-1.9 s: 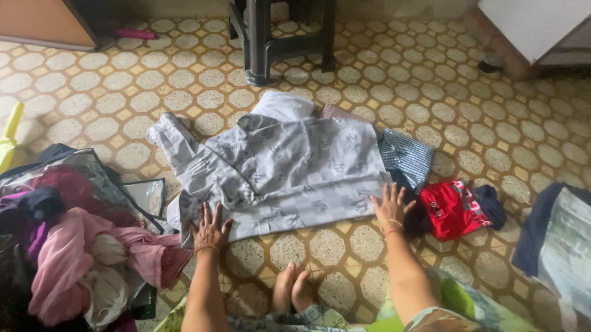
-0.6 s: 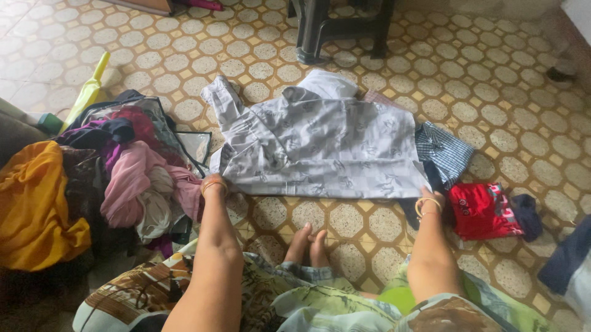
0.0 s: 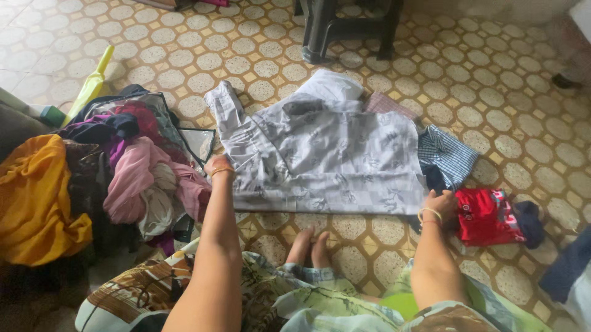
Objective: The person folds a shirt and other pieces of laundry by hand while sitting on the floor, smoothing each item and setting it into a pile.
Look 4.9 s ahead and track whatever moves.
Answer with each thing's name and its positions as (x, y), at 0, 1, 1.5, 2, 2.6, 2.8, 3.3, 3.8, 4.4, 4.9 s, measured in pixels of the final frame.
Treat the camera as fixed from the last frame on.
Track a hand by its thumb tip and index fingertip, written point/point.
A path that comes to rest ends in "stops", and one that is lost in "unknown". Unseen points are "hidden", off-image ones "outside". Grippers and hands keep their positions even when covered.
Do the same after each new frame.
left hand: (226, 164)/(225, 163) (261, 159)/(252, 161) (254, 155)/(253, 157) (257, 134)/(244, 126) (250, 101)/(244, 101) (267, 97)/(270, 90) (316, 116)/(328, 111) (310, 155)/(302, 138) (295, 167)/(293, 165) (286, 166)/(285, 160)
right hand: (431, 186)/(445, 187) (342, 181)/(350, 187) (343, 183)/(350, 189) (340, 177)/(347, 182) (331, 167)/(338, 171) (328, 150)/(333, 153) (338, 135)/(340, 127) (384, 97)/(378, 87) (378, 93)/(378, 83) (402, 87)/(399, 81)

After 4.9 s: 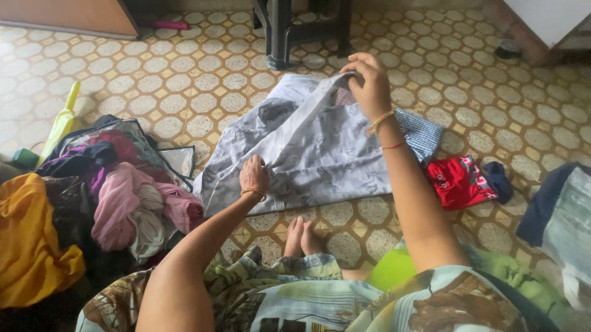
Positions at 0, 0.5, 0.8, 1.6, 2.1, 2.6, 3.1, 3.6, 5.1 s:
left hand: (264, 169)/(262, 164) (277, 198)/(276, 192) (267, 170)/(268, 170) (267, 180)/(267, 173) (268, 179)/(266, 179) (268, 179)/(267, 177) (279, 167)/(272, 163) (277, 194)/(274, 189) (277, 189)/(276, 186)
right hand: (351, 77)/(347, 72) (374, 170)/(368, 163) (379, 168)/(379, 172) (370, 171)/(374, 162) (360, 169)/(369, 169) (368, 163)/(374, 165) (366, 168)/(372, 168) (354, 138)/(363, 138) (366, 160)/(374, 159)

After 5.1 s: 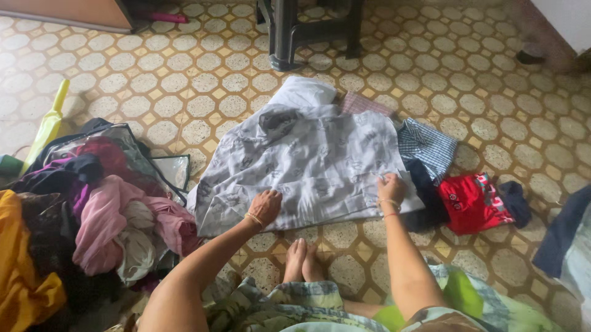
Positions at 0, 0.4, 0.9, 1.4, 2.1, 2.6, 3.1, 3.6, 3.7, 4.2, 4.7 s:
light grey patterned shirt: (303, 172) (302, 176) (302, 175) (303, 175) (310, 174) (303, 168) (300, 172) (303, 183) (304, 184) (305, 185) (300, 187)
left hand: (280, 204)/(279, 200) (298, 213)/(292, 190) (267, 196)/(250, 183) (240, 182)/(236, 183) (276, 170)/(274, 164) (239, 229)/(244, 214) (228, 229)/(230, 216) (228, 232)/(225, 224) (244, 233)/(235, 223) (266, 223)/(269, 199) (230, 168)/(216, 170)
right hand: (376, 176)/(384, 174) (301, 208)/(301, 186) (367, 186)/(377, 177) (376, 184)/(389, 186) (359, 172)/(362, 170) (373, 216)/(363, 205) (369, 210)/(362, 206) (368, 228)/(366, 226) (361, 227)/(360, 223) (349, 209)/(354, 215) (363, 167)/(368, 164)

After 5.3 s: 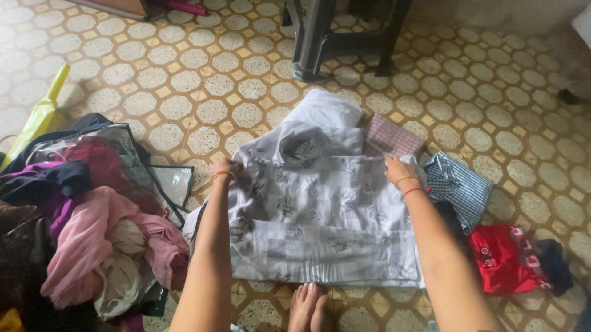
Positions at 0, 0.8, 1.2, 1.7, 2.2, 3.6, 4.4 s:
light grey patterned shirt: (312, 214) (320, 224) (319, 236) (312, 236) (314, 236) (317, 234) (319, 231)
left hand: (241, 161)/(232, 163) (224, 180)/(222, 175) (219, 222)/(215, 218) (215, 220)/(213, 223) (221, 195)/(203, 204) (213, 185)/(208, 194) (207, 181)/(201, 186)
right hand: (386, 172)/(387, 157) (420, 189)/(416, 187) (416, 247)/(418, 241) (396, 242)/(404, 233) (400, 222)/(410, 218) (442, 207)/(450, 214) (437, 208)/(436, 212)

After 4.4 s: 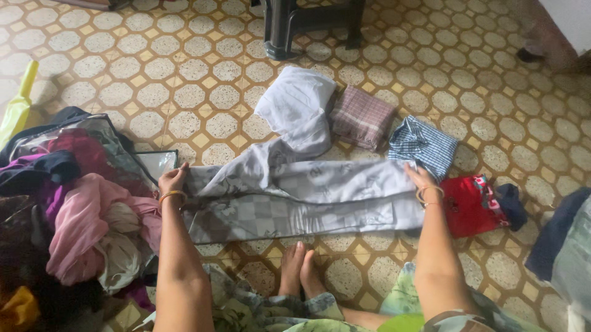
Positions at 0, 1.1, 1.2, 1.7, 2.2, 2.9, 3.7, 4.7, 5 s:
left hand: (188, 163)/(184, 169) (195, 180)/(180, 170) (191, 183)/(180, 171) (245, 161)/(235, 150) (283, 175)/(273, 169) (276, 154)/(269, 150) (265, 157)/(269, 154) (242, 171)/(240, 169) (235, 162)/(234, 160)
right hand: (402, 163)/(403, 167) (390, 182)/(396, 189) (390, 182)/(396, 192) (354, 174)/(369, 158) (332, 185)/(342, 167) (319, 168)/(320, 162) (362, 135)/(362, 135) (363, 119)/(356, 111) (378, 129)/(365, 123)

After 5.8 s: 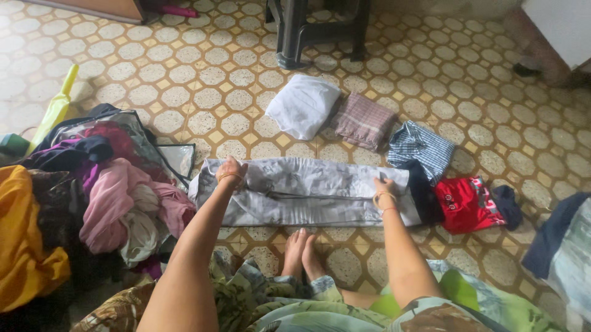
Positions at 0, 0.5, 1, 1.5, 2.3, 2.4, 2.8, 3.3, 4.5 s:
light grey patterned shirt: (305, 192) (304, 195) (309, 196) (304, 200) (298, 204) (299, 203) (300, 203) (301, 186) (299, 186)
left hand: (249, 165)/(235, 164) (248, 185)/(242, 185) (269, 171)/(261, 166) (241, 166)/(242, 163) (235, 176)/(235, 174) (234, 175)/(235, 174) (235, 179)/(235, 176) (231, 157)/(231, 152) (240, 174)/(224, 161)
right hand: (372, 173)/(380, 176) (376, 174)/(384, 166) (377, 178)/(387, 168) (374, 170)/(379, 160) (346, 186)/(355, 179) (355, 190)/(364, 180) (384, 187)/(389, 177) (389, 158)/(401, 157) (322, 183)/(331, 168)

